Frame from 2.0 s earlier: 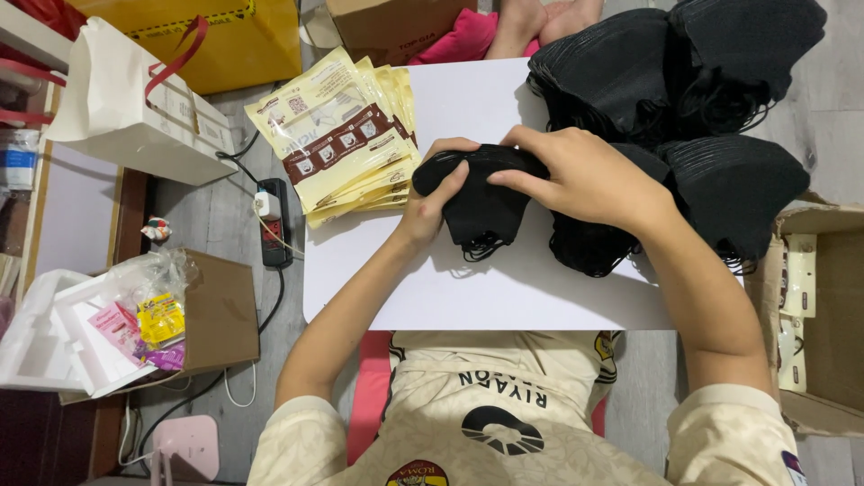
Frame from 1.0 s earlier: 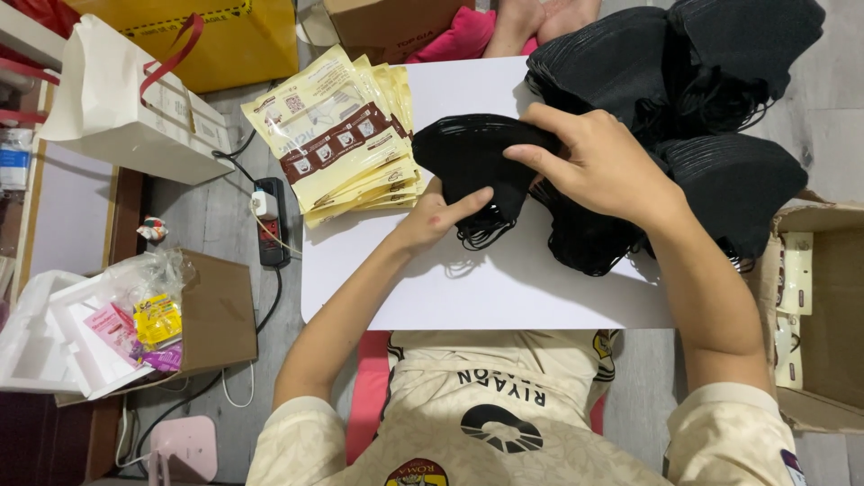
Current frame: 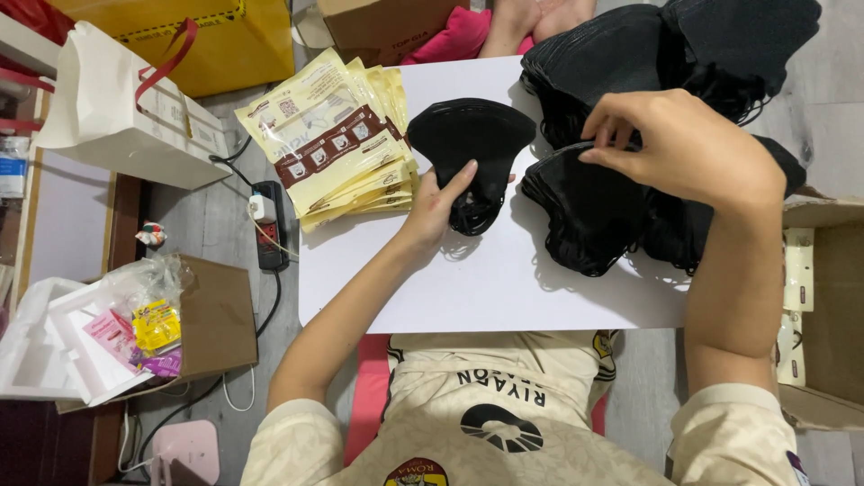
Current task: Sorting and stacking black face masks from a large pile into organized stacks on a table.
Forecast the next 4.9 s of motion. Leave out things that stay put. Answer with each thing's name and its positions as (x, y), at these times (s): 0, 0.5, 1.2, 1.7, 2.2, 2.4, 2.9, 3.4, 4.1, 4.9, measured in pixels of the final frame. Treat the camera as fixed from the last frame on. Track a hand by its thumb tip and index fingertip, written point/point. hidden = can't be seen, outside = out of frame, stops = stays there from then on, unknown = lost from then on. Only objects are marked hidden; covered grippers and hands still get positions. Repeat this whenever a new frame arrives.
right hand: (588, 163)/(592, 141) (603, 182)/(604, 158) (612, 171)/(609, 149) (612, 167)/(611, 146) (609, 169)/(615, 149) (609, 168)/(618, 155) (611, 165)/(610, 158) (616, 160)/(611, 162) (618, 158)/(628, 159) (611, 152)/(622, 141)

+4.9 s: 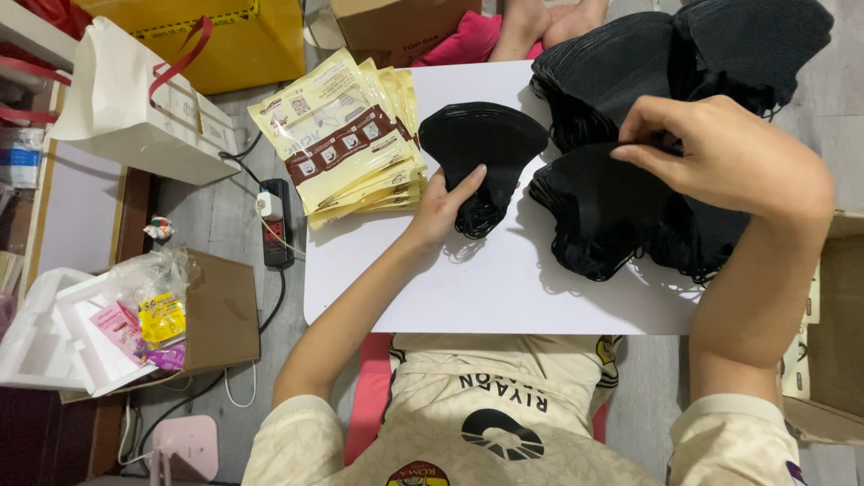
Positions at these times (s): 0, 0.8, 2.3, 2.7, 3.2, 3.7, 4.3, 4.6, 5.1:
stack of black face masks: (483, 154) (486, 152) (485, 154) (486, 163) (486, 166) (484, 164) (491, 165) stops
black face mask: (607, 192) (592, 180) (490, 186) hidden hidden hidden hidden hidden hidden
left hand: (482, 170)/(476, 159) (489, 171)/(464, 169) (485, 183)/(478, 173) (485, 188)/(489, 174) (482, 201)/(479, 169) (470, 190)/(490, 162) (494, 183)/(502, 175) (490, 177)/(501, 174) (490, 187)/(502, 178)
right hand: (621, 158)/(631, 148) (609, 122)/(623, 140) (515, 163)/(519, 153) (518, 144)/(530, 144) (511, 144)/(534, 142) (511, 138)/(537, 134) (518, 141)/(540, 136) (524, 143)/(545, 140) (523, 150)/(534, 141)

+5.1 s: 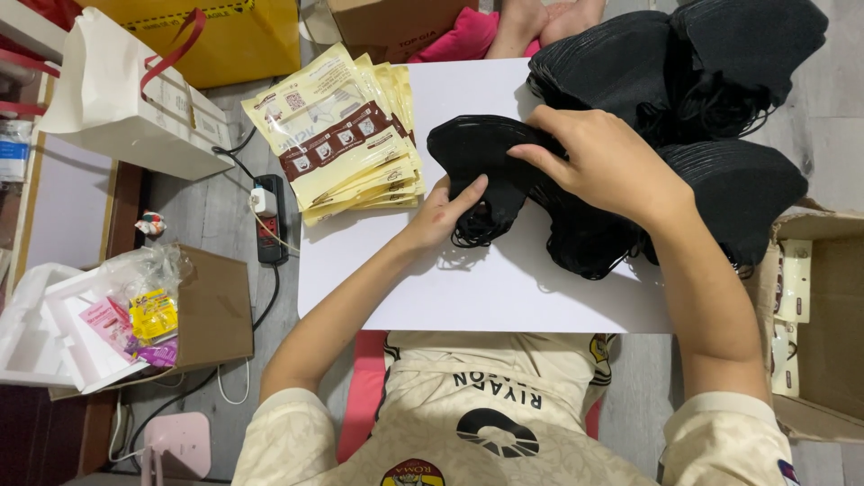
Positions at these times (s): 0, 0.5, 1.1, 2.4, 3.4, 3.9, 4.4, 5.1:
left hand: (484, 183)/(497, 175) (487, 181)/(501, 179) (488, 190)/(493, 192) stops
right hand: (518, 146)/(529, 137) (519, 148)/(529, 140) (522, 142)/(531, 130) (608, 183)/(612, 152) (603, 175)/(602, 147) (602, 174)/(608, 153) (603, 174)/(612, 154) (606, 172)/(611, 162)

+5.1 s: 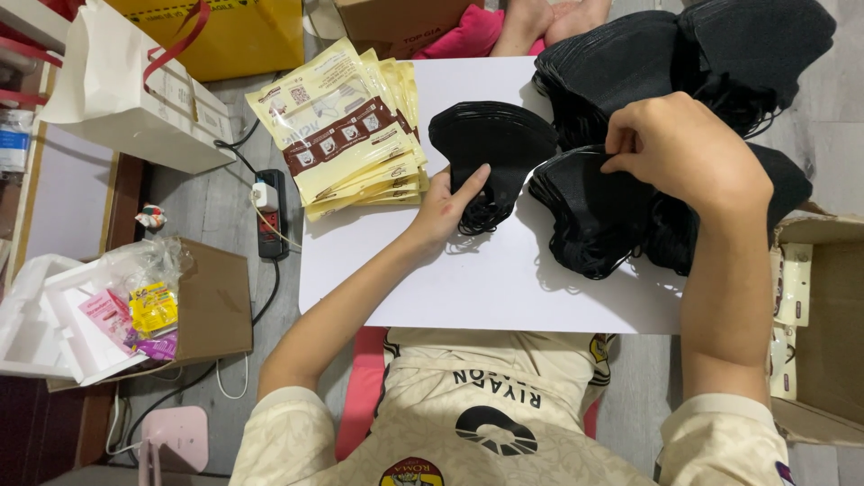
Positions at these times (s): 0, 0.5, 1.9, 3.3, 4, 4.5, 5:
black face mask: hidden (606, 194) (607, 191) (609, 182) (616, 168) (612, 138) (596, 153)
right hand: (612, 173)/(618, 163) (616, 170)/(618, 163) (617, 163)/(623, 151) (608, 147)/(620, 140) (619, 124)/(620, 126) (637, 86)/(663, 114) (645, 113)/(640, 114)

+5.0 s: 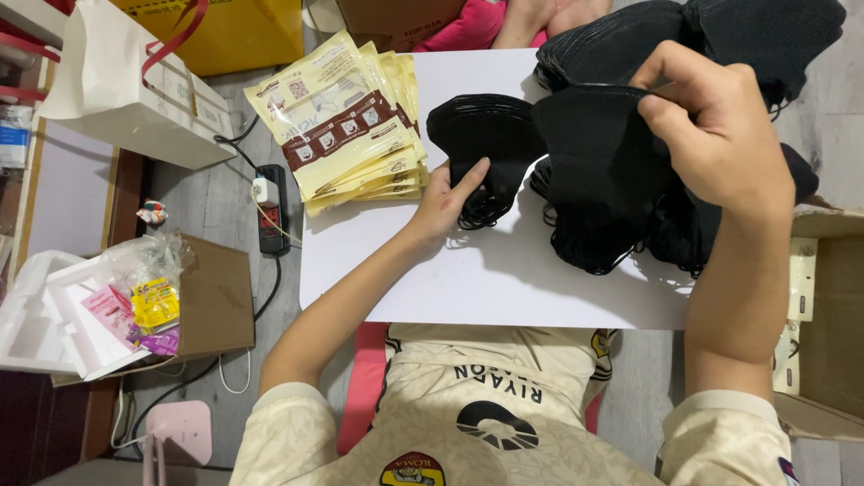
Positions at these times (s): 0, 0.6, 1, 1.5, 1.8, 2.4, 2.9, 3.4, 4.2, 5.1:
black face mask: (601, 146) (556, 175) (529, 243) (490, 179) hidden hidden hidden hidden hidden hidden
left hand: (486, 161)/(495, 180) (487, 161)/(491, 184) (490, 165)/(497, 185) (487, 182)/(490, 178) (490, 194)/(493, 176) (488, 195)/(494, 183) (467, 178)/(485, 162) (491, 180)/(500, 167) (490, 170)/(500, 165) (488, 166)/(487, 185)
right hand: (651, 104)/(646, 106) (601, 149)/(597, 142) (545, 219)/(549, 209) (517, 154)/(527, 147) (515, 137)/(539, 138) (517, 129)/(541, 115) (517, 136)/(523, 86) (516, 136)/(522, 92) (519, 156)/(528, 96) (566, 157)/(608, 148)

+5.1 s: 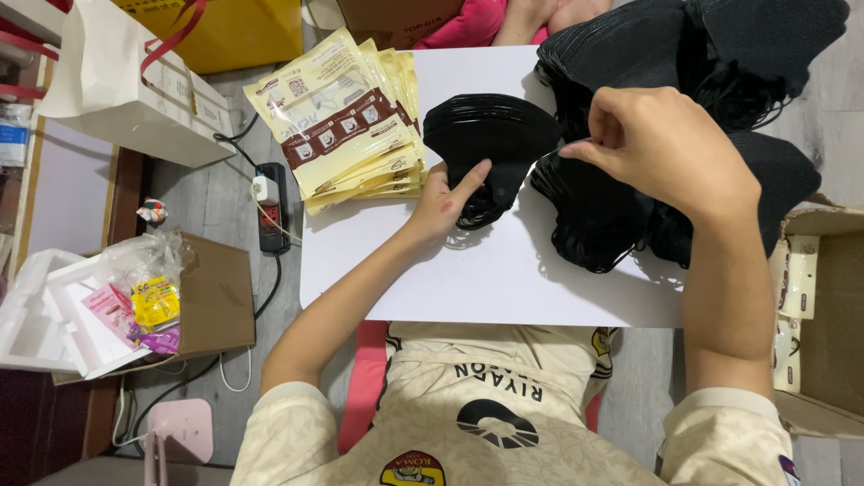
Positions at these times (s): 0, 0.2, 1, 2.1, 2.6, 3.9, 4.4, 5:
black face mask: hidden hidden (605, 187) (606, 189) (612, 161) (494, 193) (487, 176) hidden
left hand: (487, 164)/(487, 183) (487, 164)/(484, 179) (488, 165)/(496, 168) (488, 164)/(493, 165) (486, 163)/(483, 181) (489, 163)/(495, 157) (480, 173)/(486, 164) (479, 184)/(482, 170)
right hand: (566, 155)/(608, 146) (588, 167)/(621, 152) (619, 170)/(630, 138) (622, 167)/(635, 153) (616, 117)/(624, 108) (515, 175)/(533, 169) (508, 147)/(534, 147) (512, 133)/(551, 124)

